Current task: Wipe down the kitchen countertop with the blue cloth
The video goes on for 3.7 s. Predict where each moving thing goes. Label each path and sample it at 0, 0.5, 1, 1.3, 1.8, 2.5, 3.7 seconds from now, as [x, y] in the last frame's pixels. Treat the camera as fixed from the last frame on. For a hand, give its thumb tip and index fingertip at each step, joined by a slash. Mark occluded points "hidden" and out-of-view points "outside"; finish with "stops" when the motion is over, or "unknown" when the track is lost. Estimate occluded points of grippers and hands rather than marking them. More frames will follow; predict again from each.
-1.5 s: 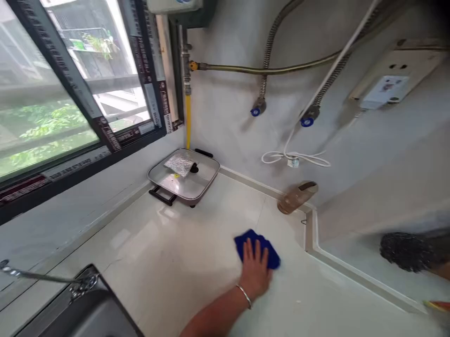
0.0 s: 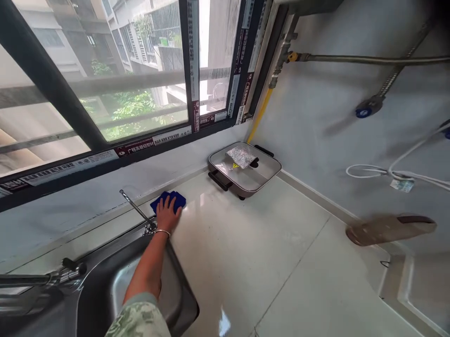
blue cloth: [168, 203] [170, 201] [244, 229] [322, 313] outside [226, 244] outside
left hand: [180, 208]/[175, 198] [183, 204]/[176, 194] [257, 246]/[251, 226] outside/[339, 322] outside [234, 257]/[232, 238] [358, 332]/[367, 315]

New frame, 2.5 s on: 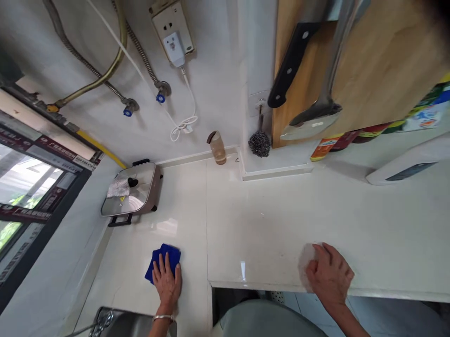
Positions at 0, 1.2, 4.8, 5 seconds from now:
blue cloth: [163, 263] [283, 237] [344, 163] [338, 183]
left hand: [175, 263]/[166, 253] [240, 222]/[239, 208] unknown
right hand: [314, 259]/[315, 246] [302, 244]/[299, 227] [323, 163]/[328, 155] [316, 179]/[324, 170]

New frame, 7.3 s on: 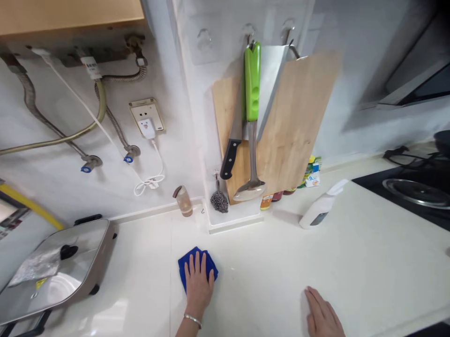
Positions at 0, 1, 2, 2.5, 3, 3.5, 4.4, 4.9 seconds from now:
blue cloth: [197, 268] [196, 234] [244, 295] [244, 295] [244, 295] [246, 293] [259, 256] [264, 231]
left hand: [208, 269]/[204, 253] [205, 237]/[203, 225] unknown

